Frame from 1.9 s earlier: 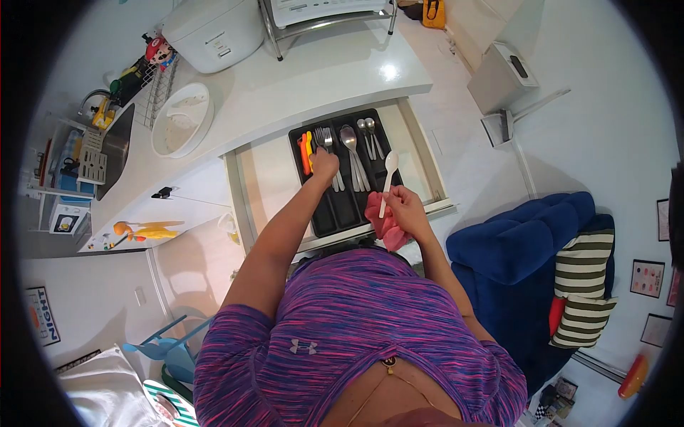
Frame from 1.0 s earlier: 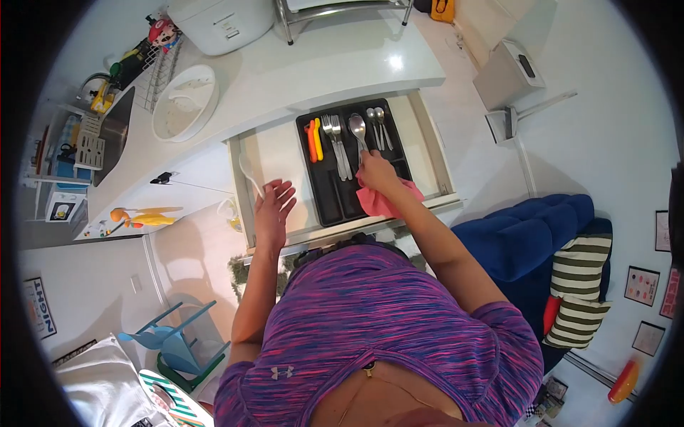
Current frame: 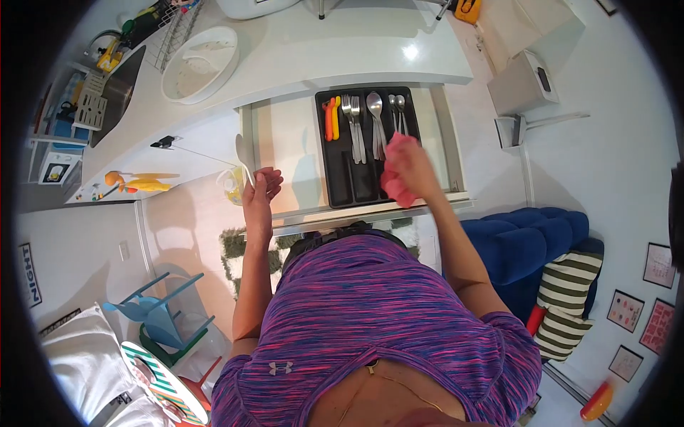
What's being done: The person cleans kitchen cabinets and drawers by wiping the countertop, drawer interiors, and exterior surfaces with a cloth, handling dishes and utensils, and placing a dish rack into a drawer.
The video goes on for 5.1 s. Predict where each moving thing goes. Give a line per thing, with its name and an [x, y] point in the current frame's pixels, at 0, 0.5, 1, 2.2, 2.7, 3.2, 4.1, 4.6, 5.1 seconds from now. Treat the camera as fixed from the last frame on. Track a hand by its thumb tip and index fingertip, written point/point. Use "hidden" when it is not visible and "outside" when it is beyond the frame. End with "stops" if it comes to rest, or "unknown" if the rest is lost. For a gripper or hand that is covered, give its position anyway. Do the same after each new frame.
pink cloth: [398, 176] [379, 172] [370, 165] [385, 184] [416, 169] [504, 186] [461, 179] [391, 171] [304, 125]
white plastic spoon: [244, 160] [243, 169] [255, 171] [274, 154] [326, 157] [369, 154] [377, 168] [283, 136] [194, 216]
black cutlery tray: [369, 146] [369, 146] [369, 146] [369, 146] [369, 146] [396, 140] [397, 144] [395, 138] [395, 138]
left hand: [258, 171]/[271, 168] [257, 178]/[270, 175] [264, 183]/[275, 179] [282, 168]/[292, 168] [324, 171]/[328, 170] [359, 172]/[361, 165] [360, 182]/[362, 171] [294, 154]/[304, 155] [206, 222]/[214, 218]
right hand: [397, 160]/[400, 154] [372, 152]/[375, 148] [353, 156]/[357, 149] [381, 173]/[382, 166] [412, 167]/[421, 146] [511, 182]/[521, 171] [479, 170]/[489, 155] [410, 141]/[418, 124] [299, 144]/[292, 122]

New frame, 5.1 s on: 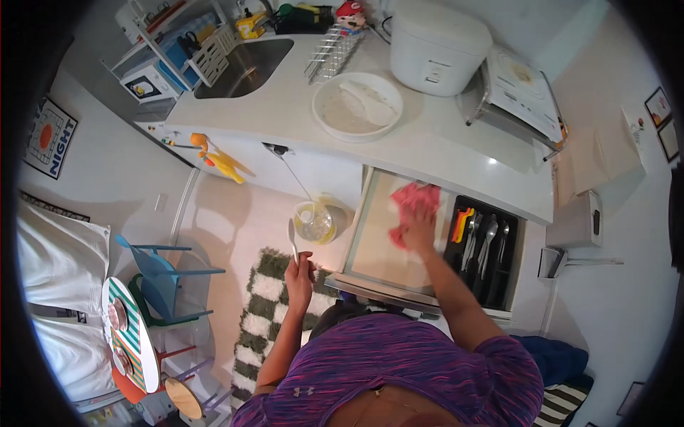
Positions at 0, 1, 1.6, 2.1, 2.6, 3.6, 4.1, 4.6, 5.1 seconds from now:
pink cloth: [415, 209] [418, 280] [494, 323] [515, 383] [511, 350] [516, 352] [501, 337] [507, 313] [510, 290]
white plastic spoon: [293, 240] [436, 243] [530, 307] [555, 383] [553, 348] [551, 344] [534, 315] [519, 281] [524, 260]
white rice paddle: [366, 102] [366, 102] [371, 103] [383, 73] [456, 256] [423, 252] stops
black cutlery tray: [480, 251] [480, 251] [480, 251] [480, 251] [480, 251] [492, 267] [484, 267] [506, 261] [506, 261]
left hand: [303, 253]/[311, 253] [418, 245]/[415, 264] [357, 100]/[364, 84] [366, 91]/[369, 85] [448, 262]/[446, 269] [442, 257]/[436, 248] [417, 251]/[409, 244] [351, 242]/[345, 225] [355, 211]/[348, 198]
right hand: [402, 223]/[406, 202] [419, 255]/[417, 259] [515, 307]/[515, 306] [543, 368]/[539, 371] [540, 340]/[537, 342] [539, 337]/[536, 339] [524, 313]/[526, 315] [514, 297]/[517, 298] [521, 272]/[521, 273]

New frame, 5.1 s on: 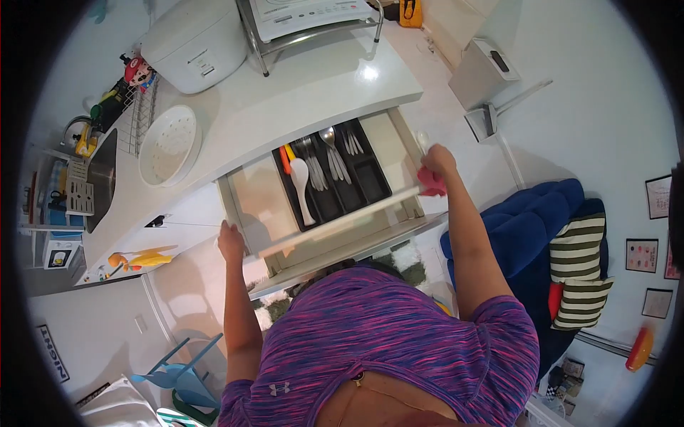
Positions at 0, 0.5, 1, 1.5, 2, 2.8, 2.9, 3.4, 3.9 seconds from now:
pink cloth: [431, 181] [489, 201] [446, 291] [503, 130] [477, 238] [408, 198] [399, 186] [369, 199] [360, 182]
white plastic spoon: [423, 144] [534, 170] [514, 123] [497, 92] hidden hidden hidden hidden hidden
shallow white inner drawer: [323, 179] [317, 164] [310, 145] hidden hidden hidden hidden hidden hidden
deep drawer with steel front: [347, 241] [347, 241] [347, 241] [347, 241] [334, 207] [321, 182] [321, 172] [323, 152] [311, 154]
left hand: [233, 223]/[222, 218] [270, 220]/[276, 216] [276, 167]/[275, 159] [267, 245]/[273, 239] [323, 274]/[323, 259] [310, 221]/[309, 200] [305, 205]/[305, 187] [286, 154]/[283, 138] [282, 173]/[284, 161]
right hand: [428, 157]/[431, 158] [515, 175]/[513, 177] [444, 301]/[447, 305] [502, 110]/[508, 111] [475, 209]/[479, 208] [407, 176]/[404, 175] [399, 163]/[399, 159] [359, 182]/[361, 173] [338, 180]/[336, 162]

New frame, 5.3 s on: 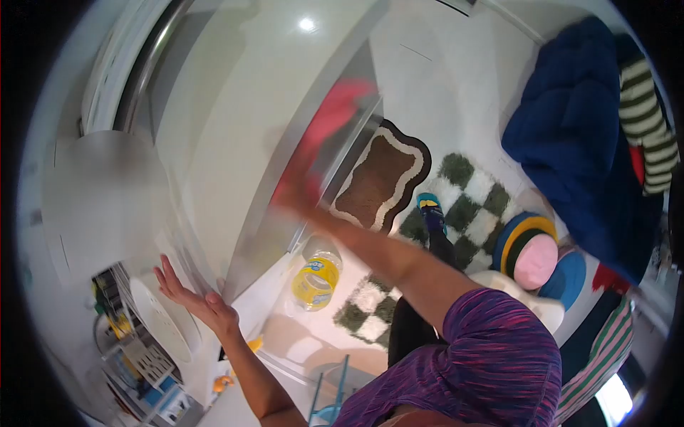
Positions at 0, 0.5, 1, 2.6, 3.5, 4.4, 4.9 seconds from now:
pink cloth: [324, 133] [344, 97] [262, 253] [354, 110] [319, 209] [344, 228] [358, 239]
left hand: [212, 291]/[164, 261] [204, 278]/[166, 253] [209, 300]/[172, 250] [225, 284]/[178, 244] [208, 286]/[167, 255] unknown
right hand: [265, 179]/[290, 143] [316, 112]/[307, 91] [241, 275]/[232, 263] [337, 103]/[349, 92] [320, 187]/[334, 177] unknown

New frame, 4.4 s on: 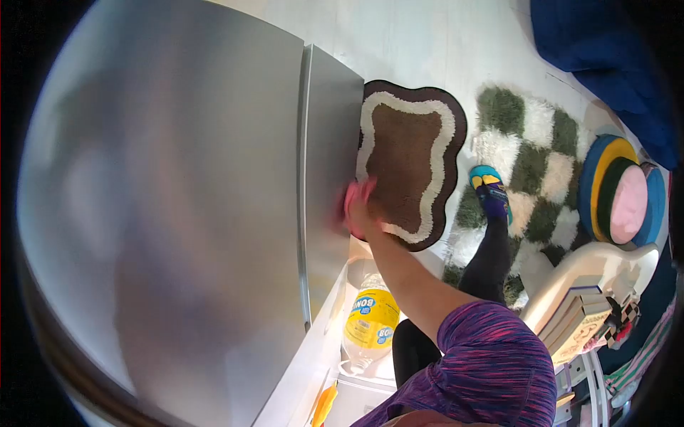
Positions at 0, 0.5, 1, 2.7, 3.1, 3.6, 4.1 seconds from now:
pink cloth: [371, 285] [398, 292] [383, 279] [329, 230] [325, 280] [328, 182] [360, 105]

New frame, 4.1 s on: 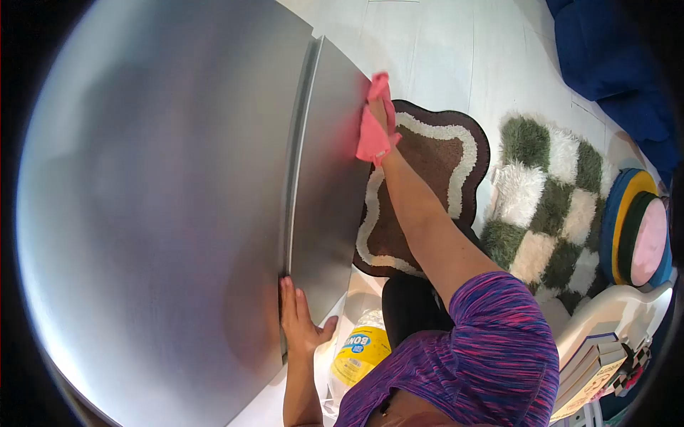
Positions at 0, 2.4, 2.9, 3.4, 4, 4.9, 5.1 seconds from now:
pink cloth: [376, 123] [217, 338] [130, 357] outside outside outside [193, 163]
left hand: [334, 310]/[299, 285] [316, 404]/[287, 412] [305, 416]/[283, 422] outside [314, 422]/[298, 423] [305, 402]/[295, 397] [292, 411]/[285, 390]
right hand: [364, 105]/[366, 96] [206, 351]/[205, 342] [106, 358]/[88, 347] outside outside unknown

